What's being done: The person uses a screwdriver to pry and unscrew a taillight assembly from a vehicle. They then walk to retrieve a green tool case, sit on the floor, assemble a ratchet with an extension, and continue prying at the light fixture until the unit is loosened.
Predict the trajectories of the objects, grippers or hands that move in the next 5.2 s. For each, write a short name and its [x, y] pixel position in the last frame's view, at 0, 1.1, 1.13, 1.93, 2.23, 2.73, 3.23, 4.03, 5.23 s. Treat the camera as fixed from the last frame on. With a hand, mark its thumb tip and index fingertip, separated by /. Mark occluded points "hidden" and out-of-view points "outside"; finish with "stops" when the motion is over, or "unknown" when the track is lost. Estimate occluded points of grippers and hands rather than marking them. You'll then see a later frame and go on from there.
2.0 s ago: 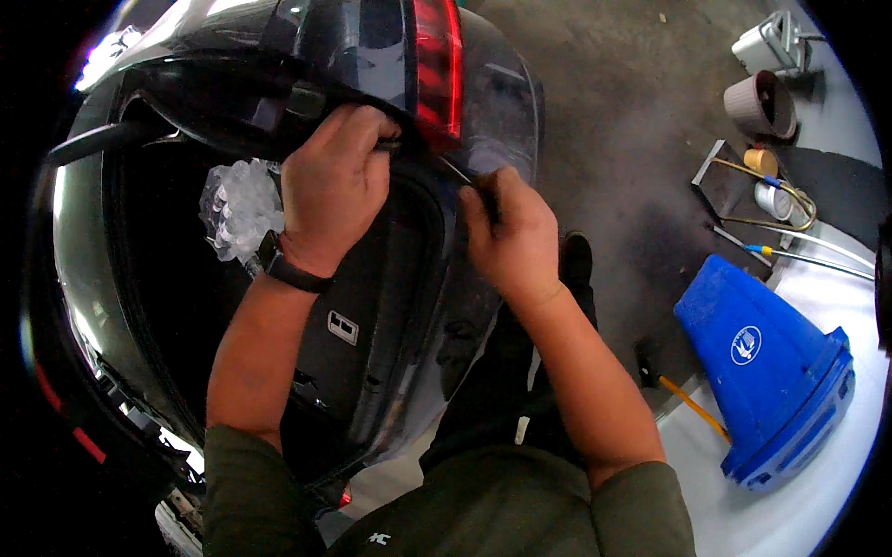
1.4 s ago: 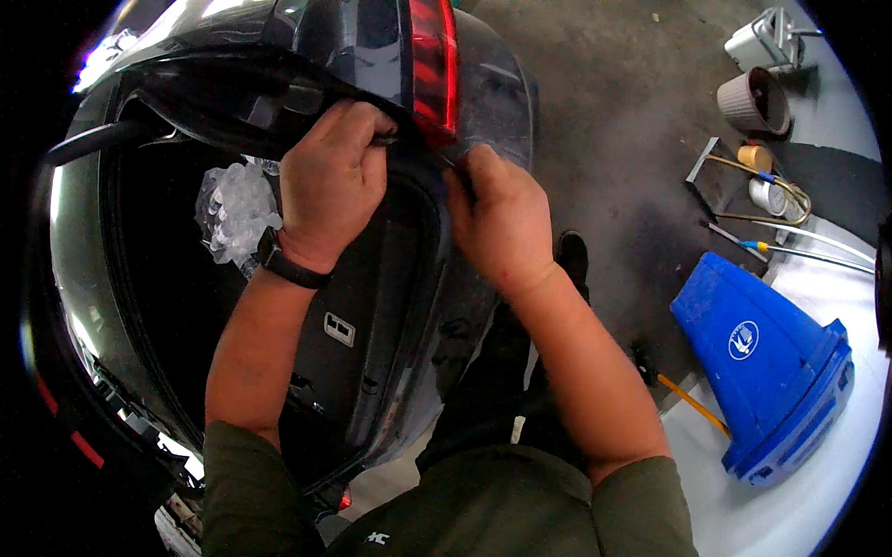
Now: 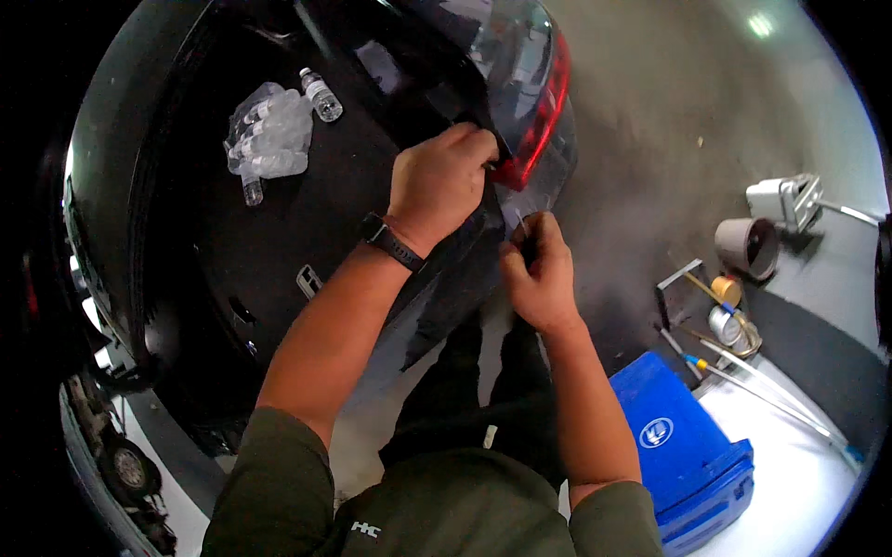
black-handled screwdriver: [525, 235] [526, 209] [530, 211] [546, 216] [550, 232] [563, 216] [565, 200] [527, 175] [379, 2]
black plastic trim cover: [457, 117] [487, 153] [489, 153] [493, 152] [489, 158] [496, 159] [480, 155] [455, 135] [403, 279]
left hand: [476, 163]/[485, 152] [517, 199]/[487, 179] [518, 200]/[490, 181] [533, 185]/[492, 178] [535, 195]/[496, 183] [534, 191]/[510, 195] [525, 195]/[503, 194] [501, 166]/[470, 156] [437, 276]/[431, 269]
right hand: [515, 240]/[519, 222] [530, 243]/[511, 207] [532, 244]/[511, 206] [545, 241]/[519, 188] [542, 249]/[503, 180] [560, 242]/[508, 191] [563, 220]/[514, 182] [521, 187]/[504, 166] [372, 23]/[361, 20]

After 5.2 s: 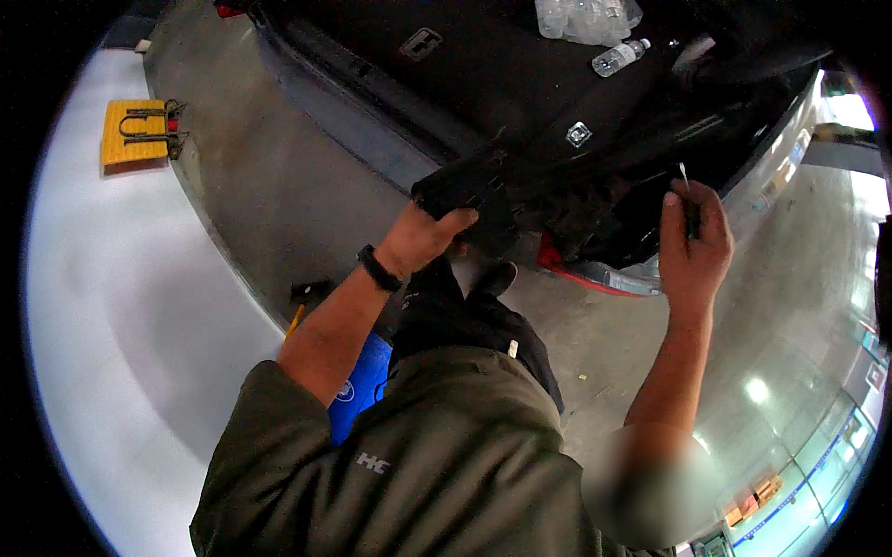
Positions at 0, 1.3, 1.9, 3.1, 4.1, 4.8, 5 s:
black-handled screwdriver: [690, 206] [707, 202] [707, 205] [690, 219] [709, 181] [508, 443] [523, 429]
black plastic trim cover: [466, 182] [453, 137] [451, 115] [557, 61] [557, 88] stops
left hand: [474, 215]/[475, 203] [453, 192]/[455, 179] [434, 167]/[443, 153] [551, 67]/[550, 73] [421, 284]/[424, 280] [439, 330]/[440, 323] [471, 345]/[471, 335]
right hand: [675, 197]/[680, 187] [693, 182]/[698, 171] [694, 182]/[698, 172] [688, 205]/[692, 187] [700, 176]/[705, 170] [502, 446]/[504, 445] [518, 434]/[518, 430]

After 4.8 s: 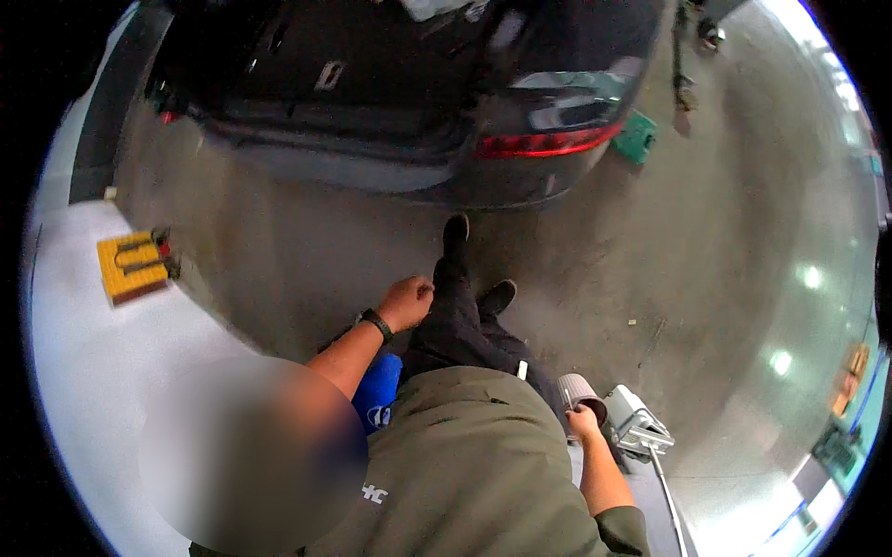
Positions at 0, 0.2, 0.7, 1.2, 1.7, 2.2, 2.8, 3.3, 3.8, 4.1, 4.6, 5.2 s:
black-handled screwdriver: [573, 407] [581, 381] [630, 365] [710, 330] [742, 270] [729, 220] [642, 228] [457, 261] [412, 233] [582, 295] [653, 368] [707, 334]
left hand: [429, 291]/[430, 286] [463, 288]/[462, 282] [554, 239]/[546, 239] [641, 171]/[633, 172] [594, 248]/[585, 251] [578, 313]/[573, 312] [477, 374]/[481, 372] [461, 397]/[466, 396] [383, 357]/[384, 357] [308, 313]/[304, 308] [524, 242]/[520, 242] [638, 186]/[631, 190]
right hand: [567, 411]/[570, 411] [576, 388]/[576, 385] [626, 372]/[622, 369] [700, 334]/[698, 329] [741, 273]/[736, 272] [728, 221]/[721, 216] [638, 242]/[639, 242] [458, 270]/[465, 259] [410, 240]/[409, 241] [570, 304]/[574, 303] [648, 370]/[643, 365] [703, 332]/[697, 334]

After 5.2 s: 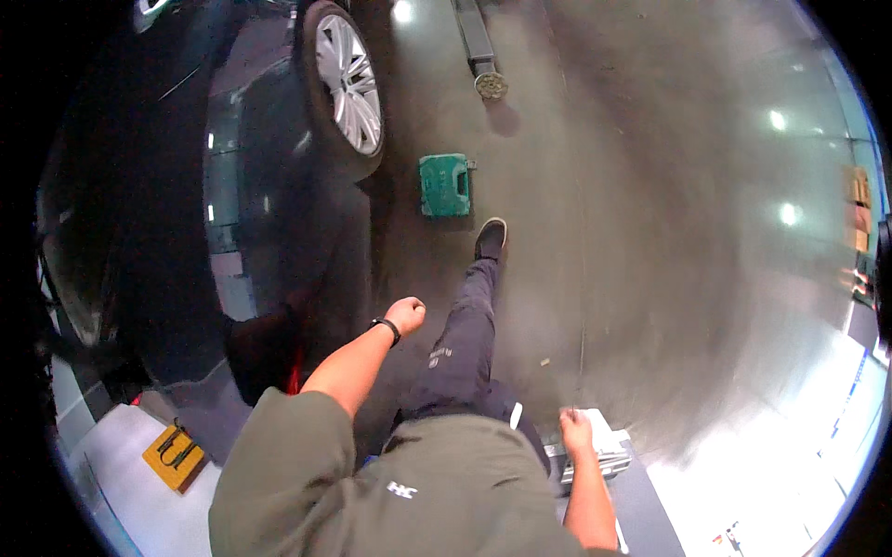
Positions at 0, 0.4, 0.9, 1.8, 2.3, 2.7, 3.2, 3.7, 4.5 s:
black-handled screwdriver: [573, 411] [595, 411] [625, 411] [664, 218] [558, 32] [331, 106] [202, 250] [172, 250] [145, 277]
green tool case: [445, 185] [445, 185] [448, 190] [437, 161] [403, 164] [318, 246] [250, 351] [212, 373] [138, 347]
left hand: [420, 309]/[421, 309] [486, 204]/[482, 206] [475, 187]/[466, 193] [463, 170]/[458, 174] [436, 160]/[436, 169] [342, 235]/[346, 239] [263, 346]/[267, 343] [217, 371]/[221, 373] [140, 348]/[142, 350]
right hand: [562, 415]/[563, 412] [579, 435]/[575, 438] [618, 409]/[611, 417] [658, 224]/[655, 228] [560, 41]/[558, 43] [332, 113]/[338, 114] [200, 257]/[208, 255] [171, 257]/[176, 249] [144, 284]/[150, 281]

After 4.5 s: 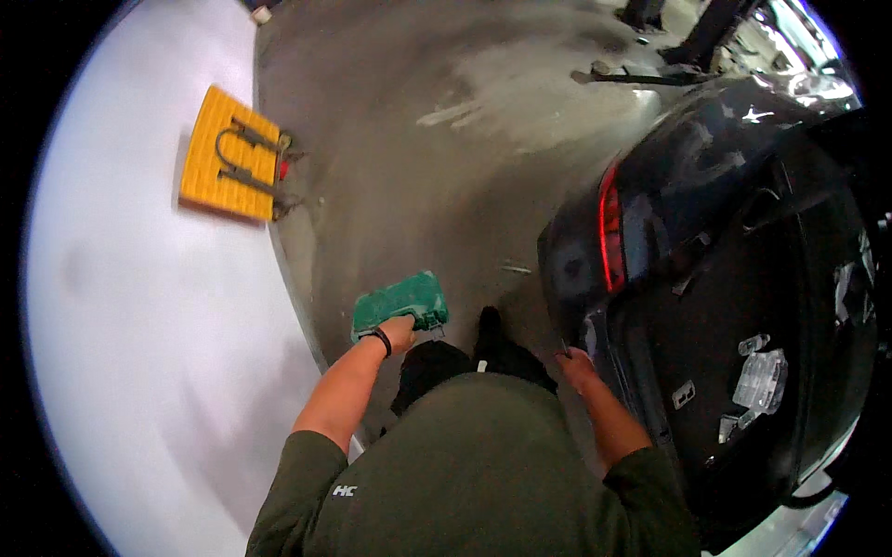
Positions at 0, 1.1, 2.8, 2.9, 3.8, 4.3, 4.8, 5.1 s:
black-handled screwdriver: [566, 351] [483, 239] [503, 208] [503, 210] [503, 231] hidden hidden hidden
green tool case: [400, 305] [475, 195] stops
left hand: [413, 335]/[405, 331] [461, 216]/[464, 213] [498, 180]/[507, 171] [501, 179]/[510, 170] [445, 222]/[453, 214] [433, 233]/[431, 231] [460, 212]/[465, 206] [461, 212]/[465, 210]
right hand: [558, 358]/[558, 358] [479, 232]/[478, 231] [494, 203]/[493, 202] [494, 205]/[493, 204] [498, 234]/[502, 237] [491, 231]/[498, 235] [495, 218]/[503, 219] [492, 218]/[500, 219]

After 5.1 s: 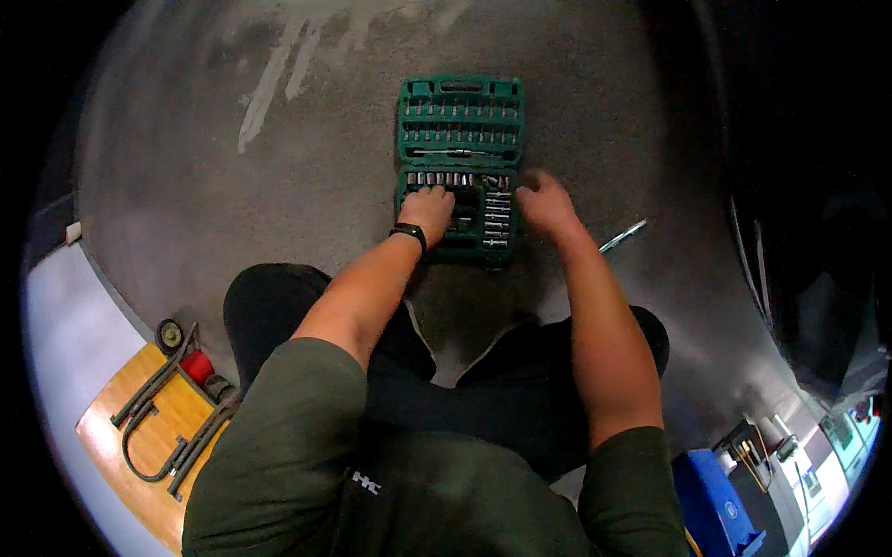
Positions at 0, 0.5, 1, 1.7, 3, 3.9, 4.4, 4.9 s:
chrome ratchet wrench: [454, 209] [454, 209] [441, 236] [313, 160] [205, 149] [379, 181] [390, 212] [367, 214]
driver handle with metal shaft: hidden hidden hidden hidden [457, 151] [483, 153] [481, 151] [477, 165]
left hand: [444, 215]/[445, 203] [443, 209]/[443, 190] [405, 225]/[401, 208] [398, 164]/[415, 147] [396, 120]/[426, 132] [432, 222]/[420, 206] [435, 224]/[426, 208] [432, 229]/[417, 212]
right hand: [523, 190]/[530, 174] [515, 188]/[517, 178] [511, 198]/[508, 188] [459, 196]/[460, 191] [463, 184]/[472, 171] [481, 156]/[460, 162] [474, 161]/[457, 162] [464, 173]/[458, 181]

